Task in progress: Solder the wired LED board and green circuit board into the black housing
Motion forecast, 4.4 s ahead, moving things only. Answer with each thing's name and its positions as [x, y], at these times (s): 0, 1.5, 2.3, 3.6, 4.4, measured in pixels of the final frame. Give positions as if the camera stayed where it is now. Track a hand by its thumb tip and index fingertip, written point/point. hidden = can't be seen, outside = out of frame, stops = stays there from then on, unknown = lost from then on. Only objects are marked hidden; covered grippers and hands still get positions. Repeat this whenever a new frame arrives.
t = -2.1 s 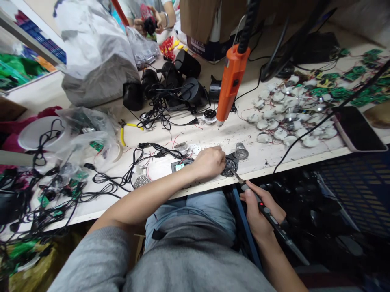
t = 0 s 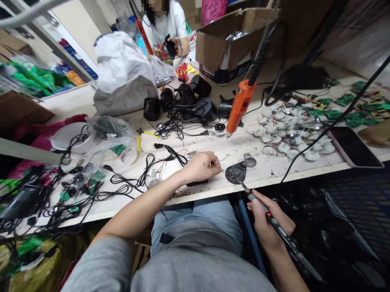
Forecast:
soldering iron: [272, 220] [272, 214] [275, 214] [278, 217] [249, 218]
left hand: [218, 170]/[218, 172] [229, 171]/[230, 175] [229, 170]/[230, 174] [230, 171]/[231, 174] [107, 107]/[101, 108]
right hand: [254, 198]/[252, 190] [254, 193]/[251, 187] [258, 194]/[255, 188] [261, 196]/[259, 189] [232, 196]/[230, 186]

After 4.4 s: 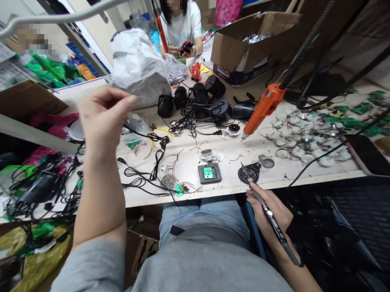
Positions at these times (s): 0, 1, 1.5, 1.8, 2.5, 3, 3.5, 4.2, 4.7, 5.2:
soldering iron: [270, 216] [245, 211] [239, 212] [227, 190] [219, 185] [237, 213] [235, 214] [234, 215] [238, 215] [238, 213]
left hand: [139, 99]/[133, 100] [202, 177]/[201, 180] [200, 178]/[200, 180] [200, 178]/[200, 180] [199, 178]/[198, 180] stops
right hand: [250, 194]/[251, 183] [229, 196]/[221, 188] [224, 198]/[216, 191] [219, 179]/[216, 168] [212, 174]/[209, 165] [224, 198]/[215, 189] [221, 200]/[213, 194] [219, 200]/[212, 194] [224, 201]/[215, 193] [224, 198]/[216, 191]

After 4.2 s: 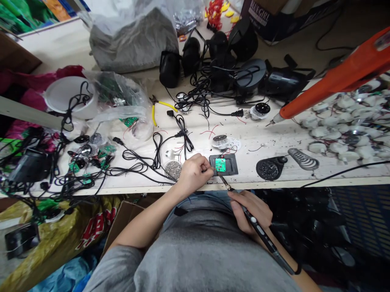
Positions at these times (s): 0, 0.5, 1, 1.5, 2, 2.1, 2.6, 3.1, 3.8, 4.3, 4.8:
left hand: [207, 168]/[206, 172] [207, 168]/[207, 172] [209, 167]/[207, 172] [210, 168]/[208, 172] [210, 167]/[207, 171] [210, 167]/[207, 171] [210, 167]/[207, 171] [210, 167]/[208, 172] [212, 168]/[214, 170] stops

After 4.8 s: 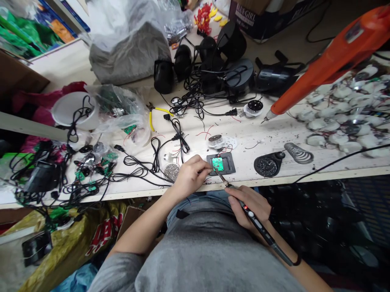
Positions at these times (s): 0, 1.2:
soldering iron: [252, 215] [262, 223]
right hand: [232, 194]/[225, 190] [240, 199]/[233, 194]

